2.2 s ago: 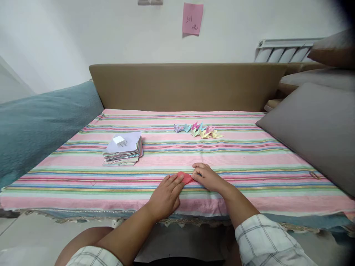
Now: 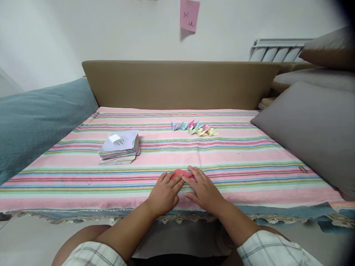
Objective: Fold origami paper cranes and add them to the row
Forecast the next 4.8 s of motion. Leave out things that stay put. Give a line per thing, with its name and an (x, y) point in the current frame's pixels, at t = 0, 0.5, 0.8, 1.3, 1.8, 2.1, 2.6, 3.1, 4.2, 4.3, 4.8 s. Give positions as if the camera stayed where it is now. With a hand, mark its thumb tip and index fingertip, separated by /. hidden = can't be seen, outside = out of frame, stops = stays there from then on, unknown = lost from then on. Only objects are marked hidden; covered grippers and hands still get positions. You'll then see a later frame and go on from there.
left hand: (177, 195)/(186, 180) (177, 195)/(186, 179) (177, 194)/(186, 180) (179, 196)/(186, 180) (175, 192)/(184, 180) (174, 193)/(179, 182) (170, 193)/(170, 181) (179, 191)/(176, 171) (181, 195)/(183, 174) (181, 195)/(183, 174) (181, 201)/(182, 175)
right hand: (186, 193)/(183, 177) (188, 191)/(187, 177) (190, 189)/(191, 178) (178, 198)/(178, 174) (177, 199)/(179, 174) (177, 197)/(179, 175) (176, 199)/(179, 175) (177, 196)/(178, 175) (165, 200)/(170, 172) (165, 200)/(171, 171) (179, 195)/(185, 174)

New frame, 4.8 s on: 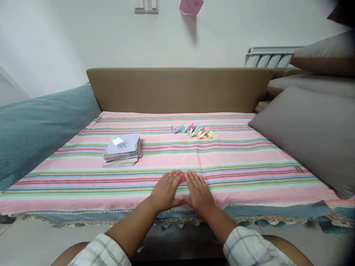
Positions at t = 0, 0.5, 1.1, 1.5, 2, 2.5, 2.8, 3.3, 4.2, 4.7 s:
right hand: (181, 195)/(185, 174) (181, 202)/(181, 179) (191, 189)/(197, 173) (161, 192)/(168, 168) (195, 175)/(193, 172) (176, 183)/(175, 169) (178, 190)/(178, 172) (182, 178)/(178, 172) stops

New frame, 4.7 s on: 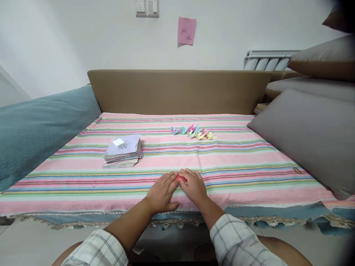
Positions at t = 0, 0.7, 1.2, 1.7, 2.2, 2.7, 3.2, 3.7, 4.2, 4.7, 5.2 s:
left hand: (177, 204)/(180, 181) (177, 204)/(181, 181) (177, 204)/(181, 181) (177, 204)/(180, 183) (178, 204)/(179, 185) (178, 204)/(179, 184) (176, 203)/(182, 181) (180, 187)/(180, 176) (176, 177)/(180, 172) (169, 179)/(171, 174) (166, 182)/(169, 172)
right hand: (181, 180)/(177, 174) (181, 179)/(177, 174) (181, 179)/(177, 174) (183, 184)/(180, 176) (185, 191)/(185, 182) (188, 190)/(194, 180) (170, 191)/(173, 170) (180, 183)/(178, 173) (181, 181)/(179, 172) unknown

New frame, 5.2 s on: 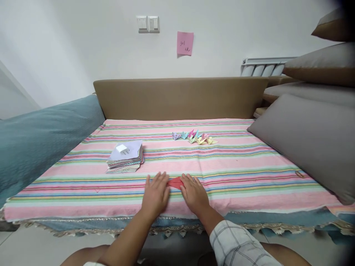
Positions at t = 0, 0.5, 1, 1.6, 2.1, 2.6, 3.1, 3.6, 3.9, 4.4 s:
left hand: (168, 187)/(170, 176) (182, 203)/(183, 183) (183, 203)/(183, 188) (183, 203)/(184, 188) (183, 202)/(185, 187) (183, 202)/(185, 187) (184, 203)/(184, 187) stops
right hand: (182, 186)/(179, 178) (183, 186)/(181, 175) (190, 185)/(189, 172) (193, 187)/(189, 175) (178, 190)/(179, 172) (177, 191)/(178, 173) (183, 178)/(178, 176) (179, 181)/(176, 178) (182, 181)/(177, 174) (183, 181)/(179, 173)

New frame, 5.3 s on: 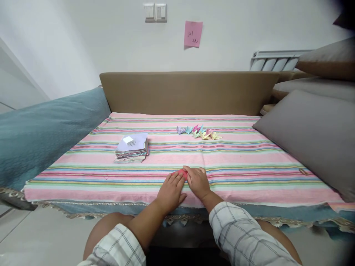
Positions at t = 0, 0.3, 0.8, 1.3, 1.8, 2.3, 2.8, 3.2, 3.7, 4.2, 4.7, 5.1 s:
red folded origami paper: (184, 175) (186, 173) (188, 168) stops
left hand: (186, 194)/(187, 177) (183, 198)/(186, 178) (190, 195)/(190, 173) (189, 193)/(189, 172) (182, 166)/(181, 166) (186, 172)/(186, 173) (186, 170)/(184, 172) (185, 169)/(182, 172) (185, 170)/(182, 173) (185, 170)/(182, 173) (182, 170)/(181, 168) (185, 172)/(190, 171)
right hand: (188, 174)/(183, 168) (209, 148)/(207, 143) (197, 162)/(197, 167) (190, 173)/(184, 168) (190, 173)/(187, 171) (191, 171)/(190, 173) (192, 169)/(192, 172) (192, 169)/(191, 172) (191, 170)/(192, 171) (189, 170)/(190, 167) (194, 169)/(190, 164) (196, 170)/(190, 166)

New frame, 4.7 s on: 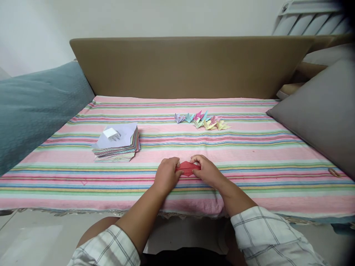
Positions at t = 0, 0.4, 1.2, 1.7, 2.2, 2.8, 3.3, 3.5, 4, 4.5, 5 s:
red folded origami paper: (187, 168) (187, 169) (185, 168) (186, 176) (186, 177) (190, 176) (189, 174) stops
left hand: (180, 171)/(179, 169) (183, 174)/(190, 172) (175, 175)/(180, 175) (184, 175)/(180, 170) (182, 176)/(185, 166) (189, 184)/(191, 180) (188, 178)/(190, 179) (188, 179)/(188, 180) (186, 177)/(185, 180) (186, 175)/(185, 179) (182, 175)/(182, 181)
right hand: (195, 170)/(191, 164) (197, 170)/(190, 165) (198, 168)/(191, 168) (194, 176)/(187, 177) (190, 169)/(184, 170) (196, 172)/(195, 172) (196, 178)/(187, 176) (192, 179)/(189, 178) (191, 176)/(189, 177) stops

